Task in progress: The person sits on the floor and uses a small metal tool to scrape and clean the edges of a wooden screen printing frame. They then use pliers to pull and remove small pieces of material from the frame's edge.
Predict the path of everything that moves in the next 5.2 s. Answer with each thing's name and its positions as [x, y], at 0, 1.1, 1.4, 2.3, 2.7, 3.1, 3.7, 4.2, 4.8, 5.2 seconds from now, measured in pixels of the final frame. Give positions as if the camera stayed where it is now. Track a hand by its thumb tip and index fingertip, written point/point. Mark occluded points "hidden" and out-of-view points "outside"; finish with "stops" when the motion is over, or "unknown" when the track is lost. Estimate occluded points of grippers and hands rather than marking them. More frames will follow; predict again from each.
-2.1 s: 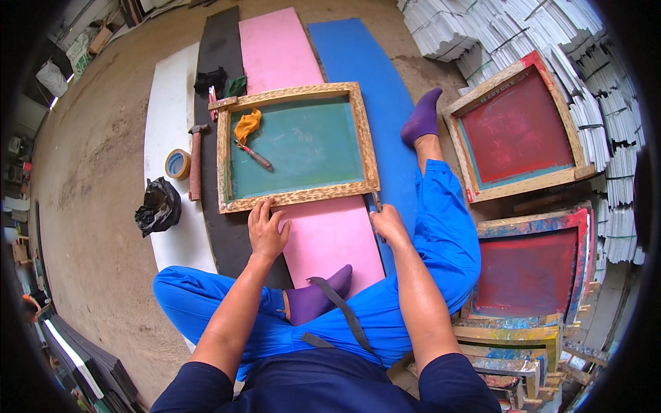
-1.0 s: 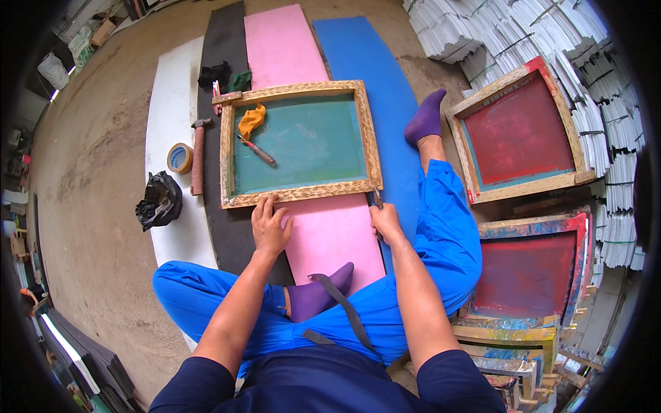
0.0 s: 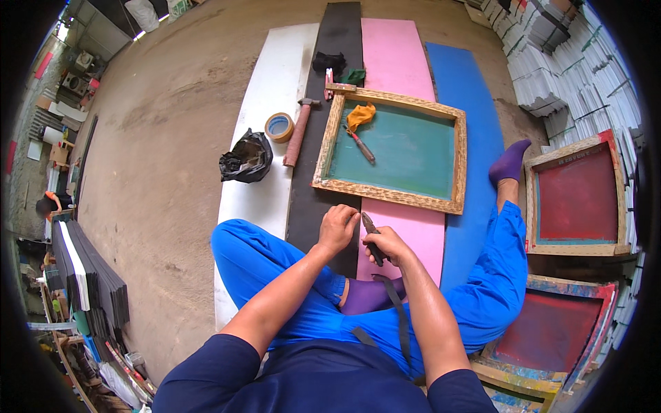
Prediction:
black-handled metal pliers: [372, 233] [449, 229] [447, 227] [447, 230] [446, 232] [444, 235] [370, 233] [384, 230] [451, 229] [452, 227]
left hand: [358, 215]/[356, 214] [361, 214]/[354, 215] [370, 214]/[364, 212] [376, 210]/[374, 199] [376, 208]/[376, 197] [377, 208]/[375, 198] [356, 215]/[354, 215] [324, 211]/[316, 216] [381, 213]/[379, 204] [380, 215]/[378, 206]
right hand: [363, 236]/[365, 242] [443, 232]/[445, 236] [444, 232]/[444, 235] [441, 228]/[438, 237] [440, 226]/[440, 233] [440, 225]/[439, 231] [363, 243]/[362, 242] [380, 231]/[375, 228] [445, 231]/[448, 233] [446, 228]/[450, 230]

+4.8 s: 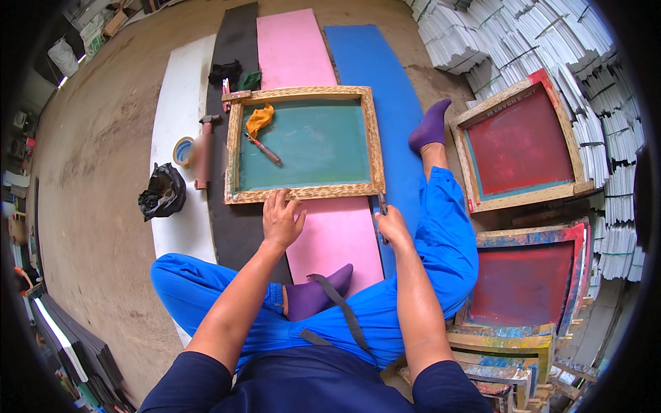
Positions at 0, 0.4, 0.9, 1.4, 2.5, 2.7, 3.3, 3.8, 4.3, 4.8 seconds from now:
black-handled metal pliers: [383, 209] [384, 207] [388, 204] [384, 206] [292, 234] [287, 236] [370, 213] [374, 215] [379, 212] [381, 205]
right hand: [377, 212]/[382, 213] [377, 209]/[383, 210] [382, 208]/[387, 213] [377, 210]/[381, 214] [283, 238]/[289, 243] [277, 236]/[281, 241] [370, 202]/[362, 209] [376, 201]/[364, 206] [378, 201]/[369, 207] [375, 206]/[377, 215]

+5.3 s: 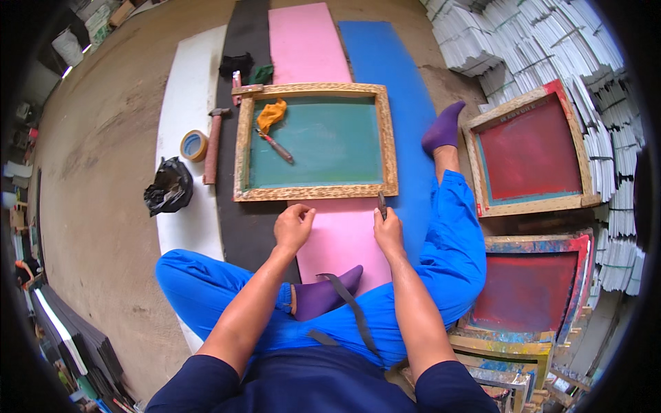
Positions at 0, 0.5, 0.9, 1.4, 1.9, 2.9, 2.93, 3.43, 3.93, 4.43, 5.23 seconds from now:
black-handled metal pliers: [383, 210] [306, 234] [310, 230] [393, 208] [389, 213] [395, 208] [396, 208] [376, 210] [305, 232] [305, 233] [397, 205]
left hand: [314, 210]/[309, 212] [290, 218]/[292, 220] [266, 221]/[259, 226] [310, 216]/[304, 206] [308, 218]/[303, 210] [308, 220]/[304, 213] [308, 220]/[304, 213] [311, 216]/[306, 210] [287, 216]/[290, 221] [263, 219]/[259, 225] [316, 216]/[311, 208]
right hand: [376, 209]/[379, 215] [303, 243]/[311, 241] [304, 240]/[311, 240] [385, 211]/[388, 214] [388, 201]/[377, 207] [388, 208]/[390, 216] [388, 209]/[390, 216] [369, 215]/[374, 213] [305, 243]/[313, 239] [301, 239]/[307, 239] [391, 206]/[397, 205]

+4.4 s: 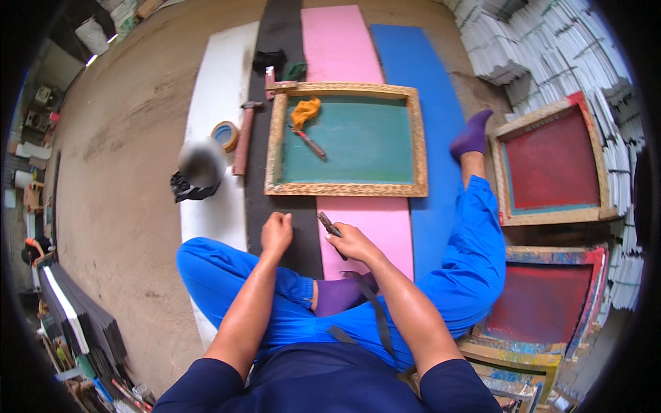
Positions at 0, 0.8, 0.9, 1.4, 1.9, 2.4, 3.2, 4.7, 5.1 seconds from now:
black-handled metal pliers: [332, 229] [423, 208] [423, 206] [420, 204] [420, 204] [419, 206] [338, 231] [420, 201] [419, 203]
left hand: [290, 213]/[285, 220] [343, 213]/[339, 205] [344, 214]/[340, 206] [344, 215]/[340, 208] [343, 215]/[341, 208] [344, 213]/[341, 206] [324, 215]/[321, 219] [340, 215]/[336, 206] [338, 215]/[334, 206]
right hand: [327, 235]/[333, 236] [417, 208]/[423, 208] [417, 207]/[423, 209] [416, 208]/[420, 212] [417, 210]/[422, 214] [413, 209]/[417, 213] [338, 243]/[341, 242] [416, 209]/[418, 211] [415, 213]/[419, 208]

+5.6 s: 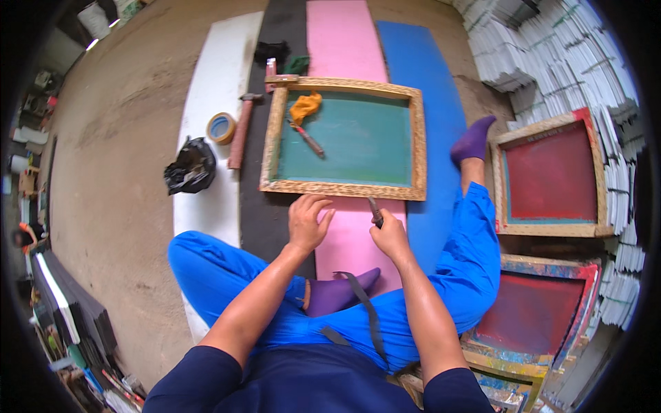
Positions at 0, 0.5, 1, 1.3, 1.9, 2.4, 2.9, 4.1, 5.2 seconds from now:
black-handled metal pliers: [377, 215] [314, 236] [373, 219] [410, 216] [409, 214] [411, 213] [409, 221] [335, 230] [410, 212]
left hand: [332, 212]/[329, 203] [290, 211]/[290, 216] [302, 210]/[295, 211] [335, 209]/[329, 206] [335, 213]/[329, 211] [336, 212]/[331, 211] [334, 212]/[329, 210] [274, 210]/[272, 214] [338, 214]/[335, 207]
right hand: [376, 226]/[377, 221] [308, 243]/[307, 237] [365, 224]/[368, 226] [402, 221]/[405, 223] [404, 221]/[408, 221] [406, 219]/[408, 223] [401, 218]/[401, 224] [328, 231]/[329, 232] [406, 218]/[411, 218]

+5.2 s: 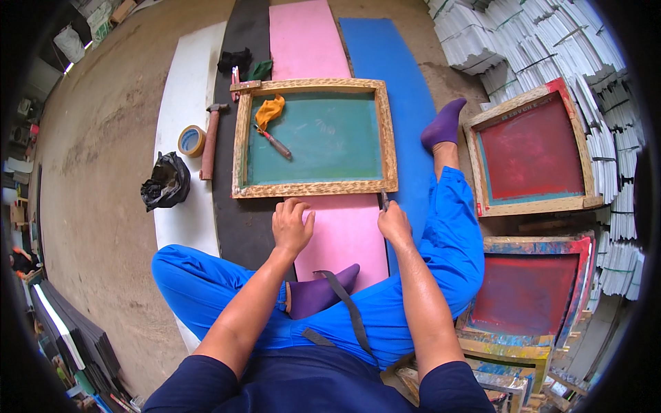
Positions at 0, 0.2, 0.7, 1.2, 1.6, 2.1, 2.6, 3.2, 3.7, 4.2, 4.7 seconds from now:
black-handled metal pliers: [385, 204] [386, 204] [380, 213] [295, 233] [294, 232] [380, 207] [385, 198] [387, 201] [382, 207] [301, 233] [289, 233]
left hand: [312, 213]/[308, 207] [311, 212]/[307, 206] [311, 210]/[306, 205] [278, 216]/[275, 215] [258, 217]/[254, 222] [309, 215]/[303, 205] [319, 214]/[313, 204] [317, 215]/[313, 206] [318, 212]/[313, 202] [280, 214]/[278, 215] [255, 216]/[250, 219]
right hand: [382, 211]/[388, 210] [383, 210]/[387, 212] [369, 212]/[372, 217] [286, 237]/[290, 240] [284, 232]/[289, 237] [370, 211]/[375, 214] [381, 207]/[389, 208] [387, 208]/[390, 210] [371, 208]/[373, 211] [297, 242]/[295, 238] [284, 237]/[284, 235]

